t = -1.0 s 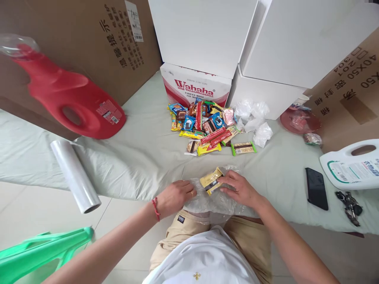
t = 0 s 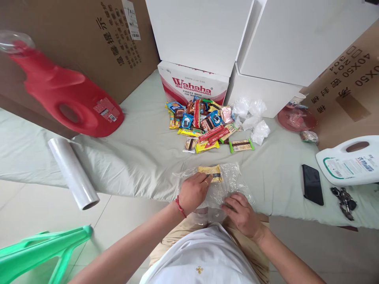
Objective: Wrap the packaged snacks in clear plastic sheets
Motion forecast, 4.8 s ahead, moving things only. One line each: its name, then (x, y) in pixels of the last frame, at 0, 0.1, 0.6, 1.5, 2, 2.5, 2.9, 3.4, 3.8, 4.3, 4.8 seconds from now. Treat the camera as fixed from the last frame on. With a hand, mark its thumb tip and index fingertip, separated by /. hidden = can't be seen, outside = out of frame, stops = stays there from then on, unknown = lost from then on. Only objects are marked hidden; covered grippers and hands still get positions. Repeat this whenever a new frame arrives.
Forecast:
yellow snack packet: (210, 174) (211, 174) (208, 174) (206, 177) (212, 179) (213, 179) (213, 180) (215, 179) (197, 177) (197, 184) (197, 183)
clear plastic sheet: (218, 192) (217, 193) (205, 179) (193, 178) (214, 179) (215, 179) (218, 178) (215, 176) (197, 179) (197, 183) (198, 185)
left hand: (209, 183)/(213, 178) (208, 184)/(213, 179) (202, 178)/(206, 181) (163, 175)/(163, 173) (205, 178)/(210, 168) (206, 179)/(211, 170) (207, 180)/(213, 169) (211, 181)/(218, 174) (199, 178)/(202, 167) (184, 189)/(181, 192) (187, 193)/(182, 197)
right hand: (229, 211)/(218, 208) (229, 206)/(218, 205) (213, 163)/(210, 165) (213, 167)/(212, 170) (226, 155)/(224, 155) (236, 161)/(235, 161) (230, 169)/(231, 171) (217, 167)/(222, 170) (202, 172)/(199, 173) (194, 198)/(188, 184) (202, 189)/(194, 177)

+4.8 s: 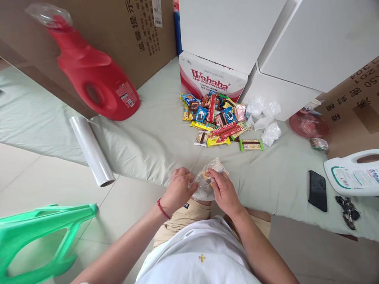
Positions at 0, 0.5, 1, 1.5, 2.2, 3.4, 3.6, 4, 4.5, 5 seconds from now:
yellow snack packet: (208, 174) (216, 170) (220, 165) (222, 168) (222, 170) (219, 175) (220, 174) (222, 175) (220, 176) (229, 177)
clear plastic sheet: (208, 177) (216, 171) (221, 166) (222, 168) (222, 170) (219, 175) (220, 174) (222, 175) (220, 176) (229, 177)
left hand: (197, 183)/(191, 186) (211, 169)/(211, 167) (212, 174)/(223, 168) (214, 172)/(215, 154) (221, 181)/(220, 165) (217, 183)/(220, 167) (220, 185)/(220, 167) (220, 186)/(219, 168) (217, 187)/(219, 166) (229, 178)/(224, 166)
right hand: (212, 180)/(205, 169) (214, 178)/(219, 156) (222, 177)/(229, 154) (221, 175)/(218, 159) (221, 175)/(220, 161) (220, 181)/(219, 164) (216, 181)/(216, 168) (222, 185)/(221, 164) (218, 185)/(218, 171) (235, 173)/(220, 181)

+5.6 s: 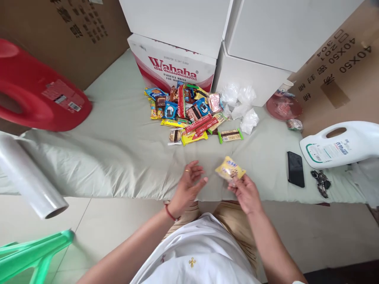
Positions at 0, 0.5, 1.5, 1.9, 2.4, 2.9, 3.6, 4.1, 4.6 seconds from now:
yellow snack packet: (230, 170) (301, 107) (286, 111) stops
clear plastic sheet: (230, 170) (301, 107) (286, 111) stops
clear plastic sheet: hidden hidden hidden (214, 170) (189, 163) (190, 169) (202, 171) (214, 184) (209, 180)
folded wad of plastic sheets: (240, 111) (240, 111) (225, 150) (218, 169) (230, 156) (233, 124) stops
left hand: (205, 177)/(197, 163) (156, 174)/(156, 169) (155, 177)/(155, 181) (214, 181)/(215, 173) (187, 163)/(185, 165) (191, 172)/(186, 174) (193, 179)/(187, 180) (213, 205)/(212, 208) (212, 182)/(209, 180)
right hand: (235, 177)/(234, 172) (304, 109)/(301, 112) unknown

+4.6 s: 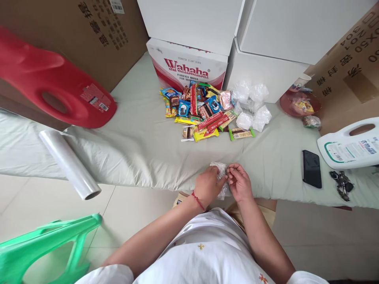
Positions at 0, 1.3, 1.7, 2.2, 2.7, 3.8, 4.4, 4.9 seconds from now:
clear plastic sheet: (220, 175) (214, 188) (217, 179) (219, 183) (218, 183) (236, 172) (229, 174) (226, 172)
left hand: (223, 177)/(219, 175) (220, 170)/(216, 179) (213, 173)/(209, 176) (208, 175)/(204, 176) (213, 165)/(210, 179) (218, 165)/(216, 179) (218, 171)/(211, 178) (203, 166)/(197, 172)
right hand: (231, 168)/(232, 167) (219, 170)/(219, 174) (228, 169)/(229, 172) (233, 171)/(233, 170) (231, 179)/(229, 178) (249, 169)/(249, 170) (245, 170)/(245, 171) (255, 166)/(254, 165)

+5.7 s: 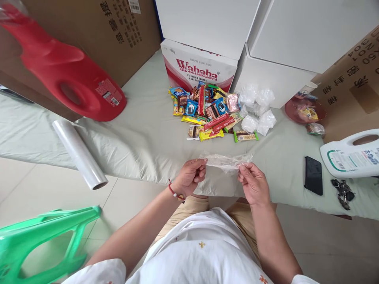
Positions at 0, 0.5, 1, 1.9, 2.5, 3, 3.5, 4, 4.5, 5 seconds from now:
clear plastic sheet: (226, 163) (224, 164) (231, 166) (235, 180) (240, 176) (218, 176) (231, 166) (237, 165) (241, 165) (239, 159)
left hand: (209, 160)/(200, 169) (205, 159)/(193, 165) (209, 163)/(204, 174) (217, 169)/(222, 156) (215, 165)/(214, 167) (191, 158)/(183, 159) (211, 169)/(207, 165) (222, 167)/(218, 167) (228, 160)/(223, 164) (217, 164)/(208, 157)
right hand: (241, 166)/(242, 169) (247, 168)/(247, 171) (250, 167)/(251, 171) (259, 171)/(257, 172) (266, 172)/(264, 172) (254, 172)/(254, 174) (256, 171)/(258, 173) (260, 173)/(261, 173) (263, 174)/(265, 175) (265, 172)/(267, 174)

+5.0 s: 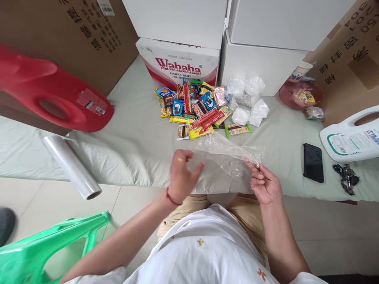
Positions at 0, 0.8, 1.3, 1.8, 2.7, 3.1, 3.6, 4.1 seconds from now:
clear plastic sheet: (231, 155) (237, 160) (221, 162) (216, 170) (216, 166) (215, 165) (215, 168) (211, 143)
left hand: (205, 163)/(196, 157) (219, 146)/(213, 156) (200, 151)/(198, 162) (188, 149)/(181, 153) unknown
right hand: (258, 165)/(260, 167) (279, 157)/(279, 157) (239, 156)/(235, 159) (243, 162)/(247, 165) (245, 176)/(245, 176) (244, 165)/(245, 166) (243, 169)/(244, 170) (246, 170)/(246, 172)

